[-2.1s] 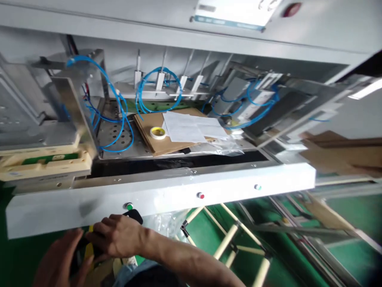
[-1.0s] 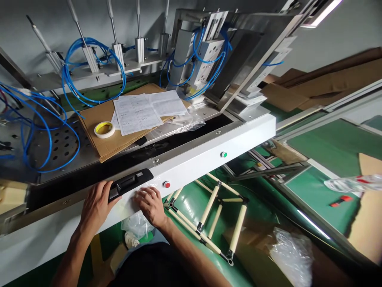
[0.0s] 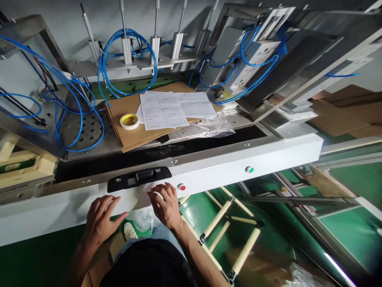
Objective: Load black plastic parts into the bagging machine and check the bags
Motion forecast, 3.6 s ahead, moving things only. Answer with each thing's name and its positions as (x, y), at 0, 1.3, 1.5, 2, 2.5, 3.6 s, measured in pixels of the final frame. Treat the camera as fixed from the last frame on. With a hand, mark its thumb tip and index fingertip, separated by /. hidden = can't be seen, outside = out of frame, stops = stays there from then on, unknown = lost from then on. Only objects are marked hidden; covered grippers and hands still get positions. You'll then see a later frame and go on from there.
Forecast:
left hand: (122, 207)/(119, 198) (113, 183)/(113, 180) (113, 183)/(113, 180) (130, 189)/(134, 175) (129, 188)/(136, 177) (132, 180)/(133, 170)
right hand: (151, 194)/(146, 193) (176, 169)/(173, 160) (144, 183)/(140, 170) (137, 189)/(137, 172) (139, 191)/(130, 182) (132, 175)/(137, 172)

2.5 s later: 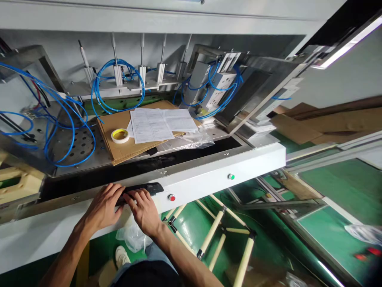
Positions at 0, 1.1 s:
left hand: (119, 201)/(126, 189) (122, 192)/(123, 181)
right hand: (129, 202)/(120, 194) (123, 186)/(127, 184)

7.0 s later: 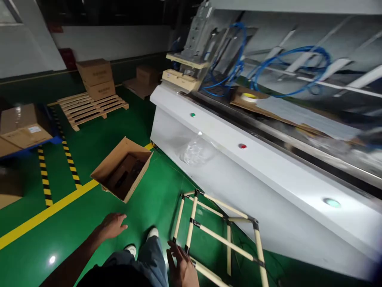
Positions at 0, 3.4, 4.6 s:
black plastic handle part: hidden (205, 108) (227, 101)
left hand: (126, 225)/(127, 217) (206, 112)/(195, 112) (231, 97)/(224, 104)
right hand: (169, 248)/(166, 238) (226, 107)/(216, 110) (228, 123)/(231, 124)

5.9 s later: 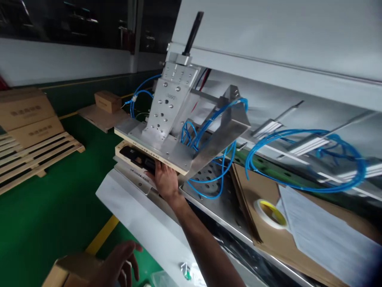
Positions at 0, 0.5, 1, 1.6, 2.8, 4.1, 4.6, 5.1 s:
black plastic handle part: (141, 160) (144, 160) (147, 159) (151, 174) (151, 174) hidden hidden hidden
left hand: (134, 239)/(139, 248) (127, 175)/(128, 168) (136, 160)/(136, 151) (130, 214)/(132, 193) outside outside/(193, 285) outside (179, 285)/(188, 283)

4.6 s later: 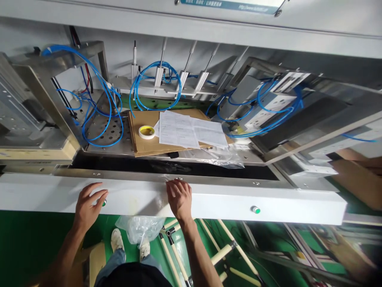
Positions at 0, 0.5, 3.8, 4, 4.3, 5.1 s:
left hand: (105, 192)/(107, 192) (96, 198)/(104, 193) outside outside outside outside
right hand: (168, 184)/(165, 182) (163, 204)/(160, 201) outside unknown

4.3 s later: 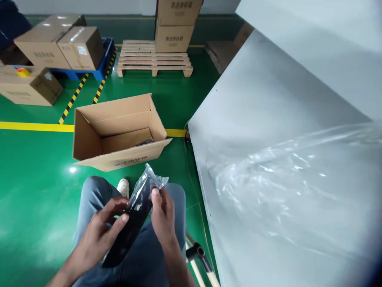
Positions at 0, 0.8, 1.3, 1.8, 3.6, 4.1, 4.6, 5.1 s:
black plastic part in a clear bag: (133, 219) (130, 267) (154, 218) hidden hidden (128, 252) (133, 276) (127, 280)
left hand: (127, 214)/(128, 202) (135, 214)/(134, 225) (133, 255)/(134, 267) unknown
right hand: (153, 186)/(146, 193) (160, 226)/(151, 230) (186, 235)/(176, 218) (179, 272)/(159, 237) (151, 252)/(146, 235) (144, 232)/(141, 235) (156, 226)/(157, 211) (170, 212)/(166, 223)

